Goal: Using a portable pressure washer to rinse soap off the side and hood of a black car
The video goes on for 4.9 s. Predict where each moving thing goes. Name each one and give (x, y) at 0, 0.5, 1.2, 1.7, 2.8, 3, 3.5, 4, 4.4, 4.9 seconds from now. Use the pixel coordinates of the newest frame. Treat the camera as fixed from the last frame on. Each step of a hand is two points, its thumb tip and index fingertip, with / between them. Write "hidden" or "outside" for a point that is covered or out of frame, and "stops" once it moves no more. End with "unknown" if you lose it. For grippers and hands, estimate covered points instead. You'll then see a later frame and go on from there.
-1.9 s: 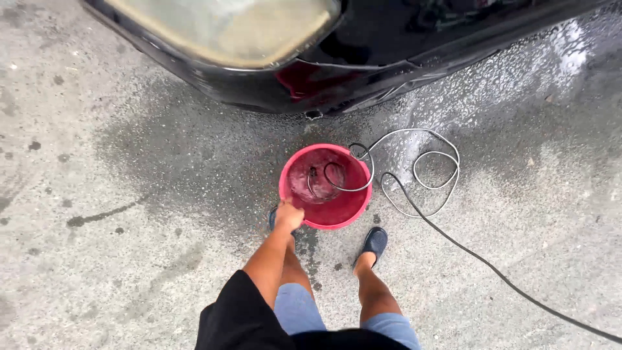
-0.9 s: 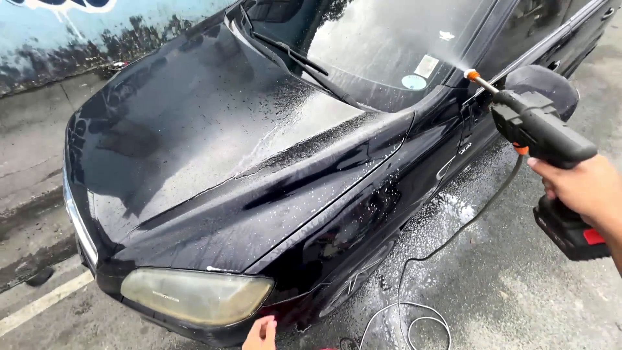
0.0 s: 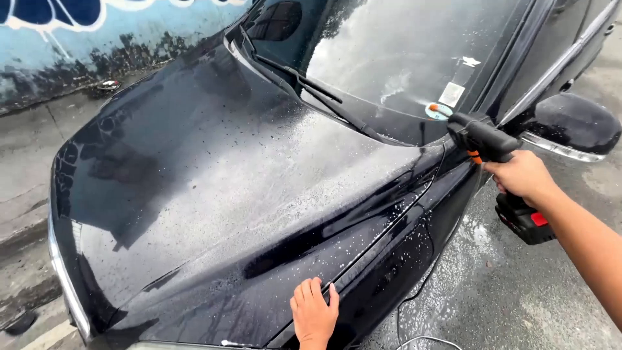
black cordless pressure washer with hose: (486, 141) (436, 189) outside outside outside outside outside outside outside outside
left hand: (332, 287)/(319, 282) (336, 290)/(323, 285) outside unknown
right hand: (488, 168)/(498, 176) (449, 220)/(473, 231) outside outside outside outside outside outside outside outside

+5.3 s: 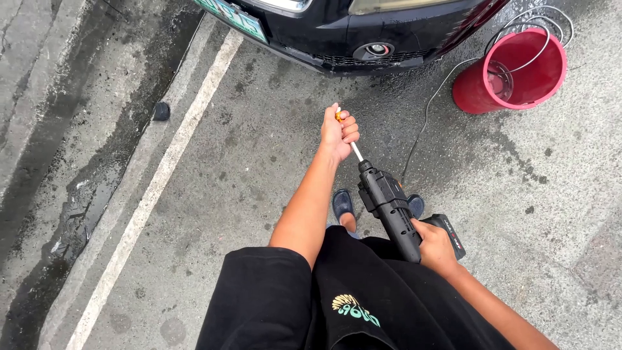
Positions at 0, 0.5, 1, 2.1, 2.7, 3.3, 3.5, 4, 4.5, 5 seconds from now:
black cordless pressure washer with hose: (387, 204) (380, 206) (394, 200) (388, 180) (282, 129) (252, 59) (249, 33) outside outside outside
left hand: (337, 102)/(343, 115) (337, 108)/(341, 113) (347, 100)/(365, 106) (360, 118)/(364, 117) (267, 71)/(273, 68) (245, 12)/(252, 15) outside outside outside outside
right hand: (403, 237)/(409, 223) (400, 243)/(408, 227) (397, 247)/(408, 217) (403, 216)/(406, 199) (284, 158)/(292, 145) (248, 93)/(257, 98) (241, 69)/(252, 77) outside outside outside

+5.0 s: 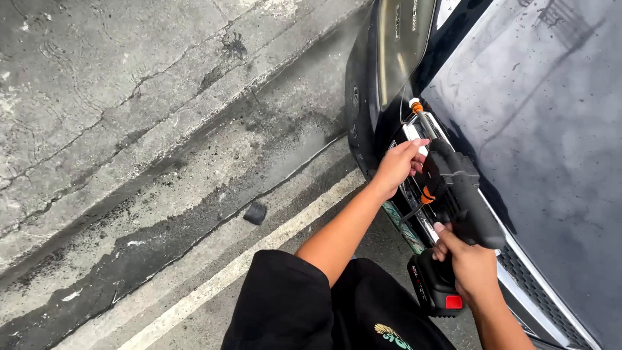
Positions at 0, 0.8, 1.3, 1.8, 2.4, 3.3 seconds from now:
black cordless pressure washer with hose: (459, 194) (500, 154) (562, 147) (614, 144) (616, 105) outside
left hand: (417, 143)/(428, 144) (401, 157)/(414, 161) (413, 161)/(425, 167) (419, 164)/(430, 173) (415, 165)/(426, 175) (412, 166)/(423, 177)
right hand: (437, 226)/(446, 234) (463, 179)/(473, 190) (507, 176)/(509, 190) (534, 169)/(530, 193) (533, 149)/(529, 160) (543, 115)/(533, 142)

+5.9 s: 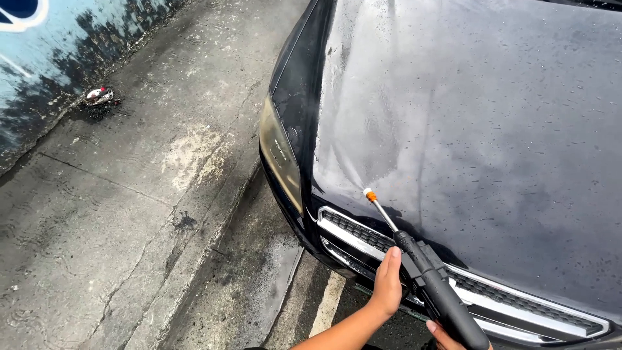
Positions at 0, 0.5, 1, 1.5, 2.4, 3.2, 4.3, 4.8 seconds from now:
black cordless pressure washer with hose: (432, 282) (456, 323) outside outside outside outside (565, 347) outside
left hand: (394, 250)/(394, 245) (420, 284)/(419, 279) (458, 323)/(467, 344) outside outside (583, 307)/(580, 310) (565, 347)/(559, 343) outside

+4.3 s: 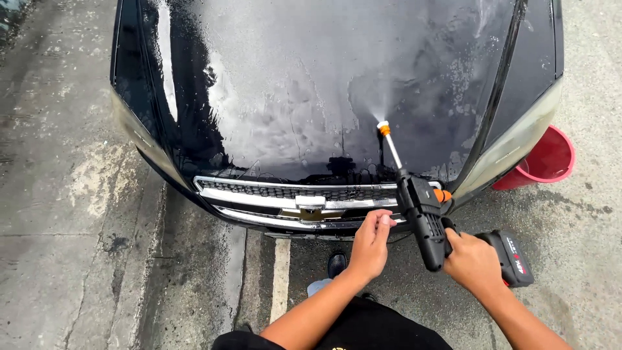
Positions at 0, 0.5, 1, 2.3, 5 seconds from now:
black cordless pressure washer with hose: (424, 219) (445, 172) (376, 147) (411, 209) (492, 6)
left hand: (385, 218)/(392, 216) (353, 280)/(361, 271) (309, 270)/(321, 263) (287, 208)/(302, 204) unknown
right hand: (448, 249)/(454, 248) (461, 208)/(470, 211) (399, 187)/(405, 186) (428, 251)/(436, 246) (512, 35)/(513, 44)

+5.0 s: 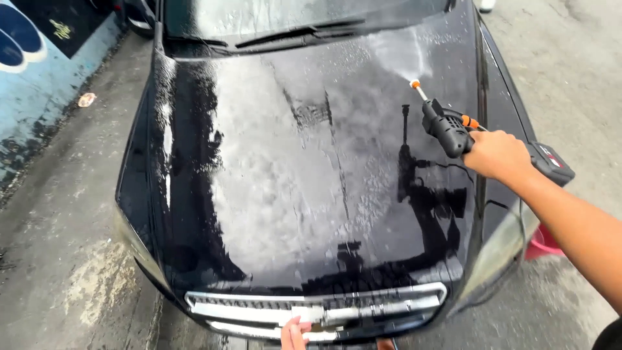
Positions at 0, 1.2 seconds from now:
black cordless pressure washer with hose: (448, 129) outside
right hand: (472, 154)/(476, 158) outside

